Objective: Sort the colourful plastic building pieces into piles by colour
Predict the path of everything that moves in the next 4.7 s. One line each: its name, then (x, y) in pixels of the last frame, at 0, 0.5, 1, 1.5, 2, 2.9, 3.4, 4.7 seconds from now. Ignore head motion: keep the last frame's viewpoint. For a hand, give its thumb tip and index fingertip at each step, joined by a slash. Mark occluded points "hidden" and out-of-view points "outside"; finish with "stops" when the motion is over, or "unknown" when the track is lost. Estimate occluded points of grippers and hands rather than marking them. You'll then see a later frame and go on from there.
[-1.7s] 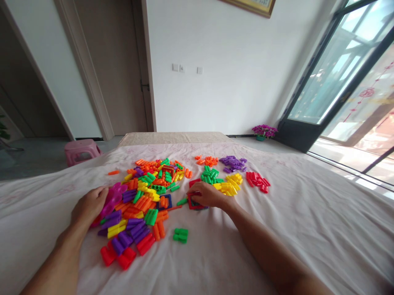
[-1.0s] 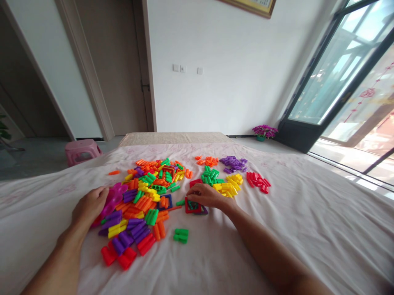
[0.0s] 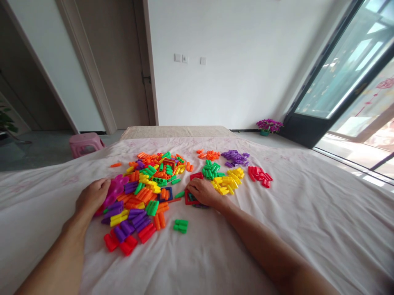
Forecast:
red square magnetic tile: (193, 197) (193, 198) (191, 187) (194, 182) (186, 187) (185, 193) stops
red triangular magnetic tile: hidden hidden hidden (200, 179) (198, 186) (198, 193) stops
small orange block: (189, 167) (189, 167) (189, 167) (189, 167) (189, 167) (189, 166) (202, 152) hidden
right hand: (187, 187)/(190, 194) (187, 181)/(186, 184) (193, 174)/(192, 173) (196, 173)/(194, 171) (194, 184)/(191, 183) (188, 170)/(187, 161) (202, 155)/(202, 147) (195, 173)/(188, 171)

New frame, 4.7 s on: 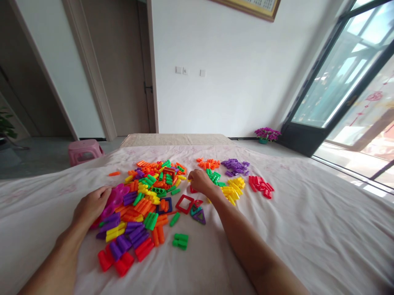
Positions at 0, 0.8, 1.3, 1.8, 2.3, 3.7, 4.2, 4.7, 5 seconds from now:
small yellow peg: (178, 182) (178, 182) (184, 178) (223, 177) hidden hidden hidden hidden hidden
right hand: (195, 183)/(188, 180) (195, 178)/(187, 179) (187, 179)/(187, 182) (224, 171)/(224, 177) (221, 181)/(219, 180) (198, 171)/(198, 173) (220, 178)/(219, 181) (182, 188)/(177, 186) (176, 195)/(173, 190)

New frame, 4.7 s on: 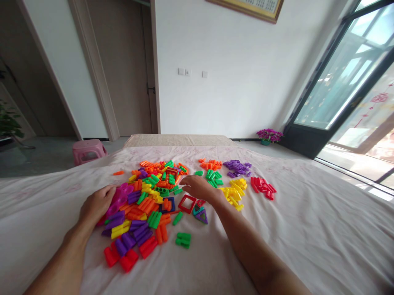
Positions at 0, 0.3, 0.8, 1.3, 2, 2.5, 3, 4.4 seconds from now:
small green peg: (179, 192) (177, 191) (192, 179) hidden hidden hidden hidden hidden
short green peg: (175, 188) (175, 188) (175, 188) (175, 188) (180, 185) (210, 170) hidden hidden
green bullet-shaped peg: (177, 219) (177, 219) (177, 219) (177, 219) (177, 219) (177, 219) (177, 219) (199, 173)
right hand: (184, 188)/(180, 186) (178, 195)/(175, 189) (196, 182)/(187, 177) (196, 179)/(190, 177) (183, 186)/(181, 186) (212, 170)/(209, 171) (190, 196)/(184, 196) (202, 177)/(198, 176)

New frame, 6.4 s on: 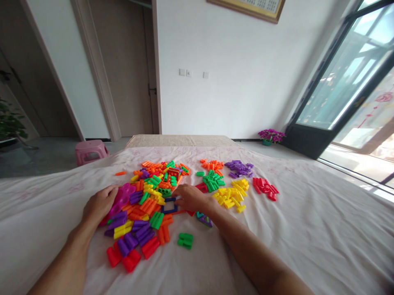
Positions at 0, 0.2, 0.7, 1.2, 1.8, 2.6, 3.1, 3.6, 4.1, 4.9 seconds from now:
orange double-peg block: (167, 220) (167, 220) (166, 216) (175, 201) (194, 166) stops
orange double-tube block: (164, 235) (164, 235) (164, 235) (164, 235) (164, 235) (164, 235) (163, 235) (169, 205) (213, 164) hidden
right hand: (177, 202)/(172, 200) (172, 206)/(169, 205) (171, 217)/(164, 213) (181, 198)/(178, 199) (201, 170)/(197, 167) (180, 219)/(172, 214) (165, 242)/(165, 228) (170, 212)/(167, 206) (214, 166)/(213, 158) (161, 232)/(159, 219)

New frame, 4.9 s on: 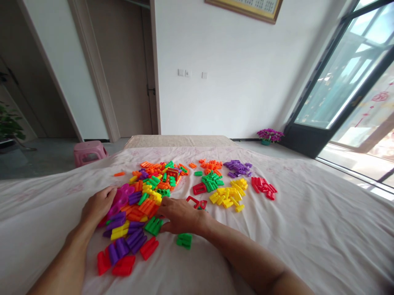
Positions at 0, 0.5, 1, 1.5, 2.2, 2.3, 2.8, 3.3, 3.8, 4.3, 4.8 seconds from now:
green triple-peg block: (154, 226) (152, 227) (181, 186) (206, 176) hidden hidden hidden hidden hidden hidden hidden
green double-tube block: (184, 240) (184, 240) (184, 240) (184, 240) (183, 242) (183, 242) (189, 196) (205, 177) hidden hidden hidden
right hand: (160, 232)/(158, 219) (152, 239)/(156, 223) (185, 191)/(183, 185) (210, 178)/(210, 176) (184, 242)/(179, 233) (182, 246)/(176, 238) (191, 198)/(185, 196) (207, 176)/(202, 174) (182, 195)/(175, 181) (182, 193)/(173, 178) (182, 195)/(171, 183)

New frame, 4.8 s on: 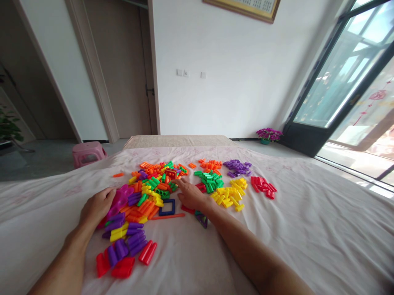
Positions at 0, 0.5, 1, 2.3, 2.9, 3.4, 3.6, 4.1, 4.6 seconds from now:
long green block with holes: (163, 194) (174, 190) (176, 191) (179, 185) (189, 174) (211, 172) hidden hidden hidden
orange ribbed block: hidden hidden (167, 190) (167, 190) (167, 190) (167, 190) (167, 190) (168, 191) (187, 174)
right hand: (182, 195)/(171, 183) (177, 197)/(172, 189) (181, 195)/(174, 189) (182, 187)/(177, 183) (191, 177)/(188, 173) (215, 170)/(212, 164) (201, 173)/(194, 170) (169, 201)/(163, 189) (189, 177)/(186, 174)

